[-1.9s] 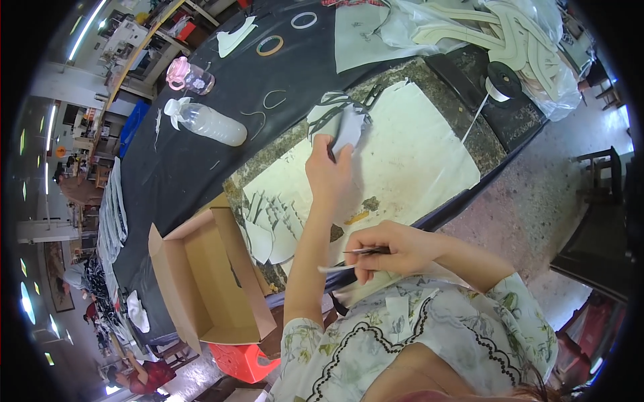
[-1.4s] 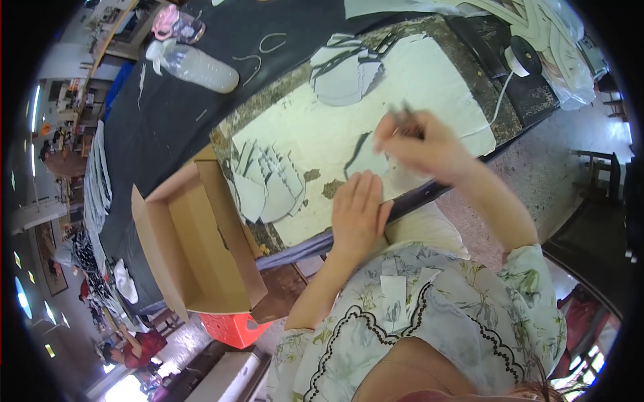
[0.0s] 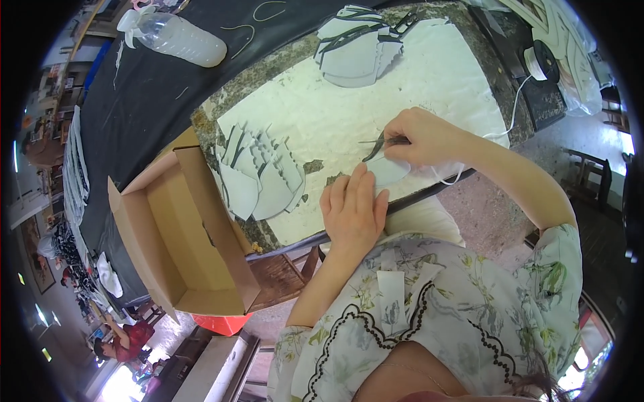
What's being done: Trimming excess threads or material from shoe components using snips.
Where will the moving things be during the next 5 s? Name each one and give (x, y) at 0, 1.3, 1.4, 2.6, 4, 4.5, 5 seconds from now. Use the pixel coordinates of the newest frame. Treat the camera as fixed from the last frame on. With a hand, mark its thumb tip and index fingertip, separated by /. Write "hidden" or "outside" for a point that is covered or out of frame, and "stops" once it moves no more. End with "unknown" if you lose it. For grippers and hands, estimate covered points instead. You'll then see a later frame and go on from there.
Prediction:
metal thread snips: (387, 142) (389, 113) (390, 113) (422, 138) (399, 138) (361, 173) (397, 144)
white reinforcing tape strip: (488, 138) (465, 151) (466, 152) (489, 139) (485, 132) (480, 124) (494, 140)
grey shoe piece with black edge: (384, 169) (391, 158) (392, 158) (396, 155) (358, 136) (243, 184) (243, 184)
left hand: (383, 193)/(369, 171) (385, 180)/(384, 148) (387, 179)/(385, 147) (394, 158)/(390, 137) (346, 147)/(342, 137) (339, 201)/(325, 184) (326, 169)/(332, 175)
right hand: (394, 155)/(400, 154) (399, 128)/(409, 129) (399, 127)/(408, 129) (420, 143)/(434, 136) (386, 143)/(384, 151) (360, 177)/(366, 158) (395, 115)/(362, 151)

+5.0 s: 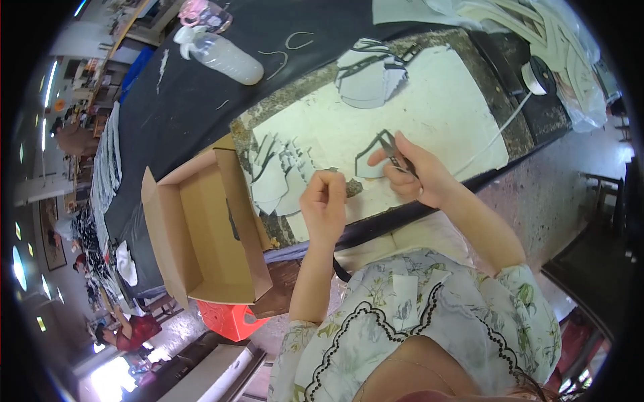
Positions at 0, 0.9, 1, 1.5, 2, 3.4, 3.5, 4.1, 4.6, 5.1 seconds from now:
metal thread snips: (399, 158) (407, 143) (394, 152) (390, 160) (399, 153) (402, 130) (402, 131) (403, 129) (421, 144) (446, 123)
white reinforcing tape strip: (483, 150) (498, 146) (495, 148) (479, 152) (484, 141) (462, 145) (463, 147) (491, 126) (486, 131) (498, 124)
grey shoe piece with black edge: (372, 160) (397, 172) (395, 177) (398, 185) (400, 177) (406, 166) (407, 165) (410, 164) (408, 163) (406, 157)
left hand: (339, 177)/(343, 183) (402, 212)/(394, 187) (403, 211)/(394, 186) (400, 205)/(388, 184) (396, 196)/(389, 171) (399, 183)/(396, 156) (399, 184)/(397, 155) (402, 177)/(404, 142) (401, 172)/(402, 143) (407, 184)/(394, 156)
right hand: (396, 133)/(369, 164) (401, 157)/(406, 160) (393, 163)/(399, 168) (393, 167)/(403, 174) (404, 162)/(409, 159) (409, 141)/(417, 140) (408, 139)/(416, 137) (414, 139)/(418, 129) (419, 145)/(432, 143) (440, 125)/(447, 116)

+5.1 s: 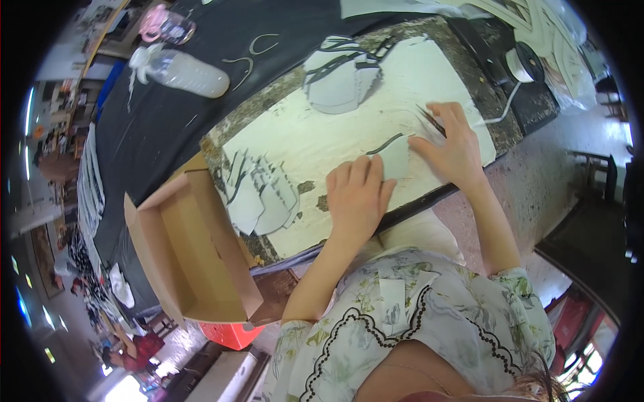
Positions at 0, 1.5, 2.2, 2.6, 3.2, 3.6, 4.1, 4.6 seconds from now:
metal thread snips: (433, 121) (444, 87) (401, 214) (375, 204) (369, 159) (367, 170) (371, 167) (371, 164)
white reinforcing tape strip: (490, 121) (497, 109) (485, 140) (469, 158) (445, 191) (469, 158) (470, 161) (477, 146)
grey shoe piece with black edge: (390, 159) (244, 187) stops
grey shoe piece with black edge: hidden (350, 80) (360, 180) (360, 180) (377, 196) (375, 198) (377, 196) (380, 193)
left hand: (393, 186)/(378, 158) (342, 90)/(328, 78) (367, 223)/(371, 234) (370, 211)/(366, 212) (382, 219)/(376, 197) (376, 218)/(372, 202) (372, 210)/(362, 192) (371, 206)/(365, 181)
right hand: (426, 123)/(434, 113) (437, 93)/(448, 88) (401, 228)/(400, 228) (371, 217)/(373, 211) (369, 176)/(378, 183) (369, 181)/(379, 188) (374, 179)/(385, 183) (380, 167)/(388, 163)

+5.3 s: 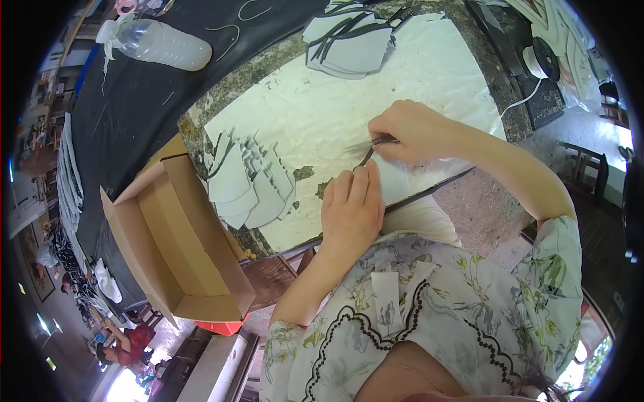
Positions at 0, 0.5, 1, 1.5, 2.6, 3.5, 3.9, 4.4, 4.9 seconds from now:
metal thread snips: (372, 142) (381, 126) (384, 125) (421, 143) (390, 203) (391, 204) (387, 206) (395, 139) (351, 118)
white reinforcing tape strip: (491, 129) (461, 147) (499, 123) (494, 146) (504, 147) stops
grey shoe piece with black edge: (387, 178) (390, 171) (391, 168) (393, 167) (380, 155) (370, 153) (345, 165) (367, 176) (234, 199)
grey shoe piece with black edge: hidden hidden hidden hidden hidden hidden hidden (484, 270) (457, 211)
left hand: (373, 198)/(374, 162) (378, 186)/(379, 150) (378, 183)/(382, 142) (379, 183)/(383, 142) (374, 175)/(371, 142) (370, 167)/(355, 139) (321, 164)/(301, 149) (348, 169)/(359, 161) (232, 203)/(216, 190)
right hand: (382, 150)/(389, 143) (390, 135)/(401, 130) (394, 134)/(403, 128) (418, 147)/(431, 138) (400, 194)/(392, 180) (398, 192)/(390, 177) (397, 192)/(386, 177) (377, 141)/(380, 165) (356, 124)/(358, 116)

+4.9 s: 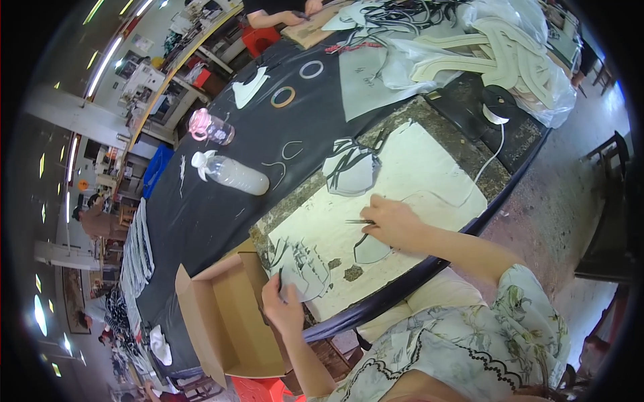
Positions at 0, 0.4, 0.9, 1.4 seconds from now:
metal thread snips: (362, 222) (396, 189) (402, 149) (363, 211)
white reinforcing tape strip: (458, 205) (464, 195) (448, 194) (423, 178)
grey shoe piece with black edge: (371, 247) (354, 249) (379, 243) (391, 250)
left hand: (287, 285)/(276, 276) (290, 324)/(361, 342) (388, 280)/(376, 255) (400, 282)/(388, 258)
right hand: (366, 225)/(368, 220) (397, 194)/(393, 178) (393, 164)/(389, 161) (364, 219)/(364, 216)

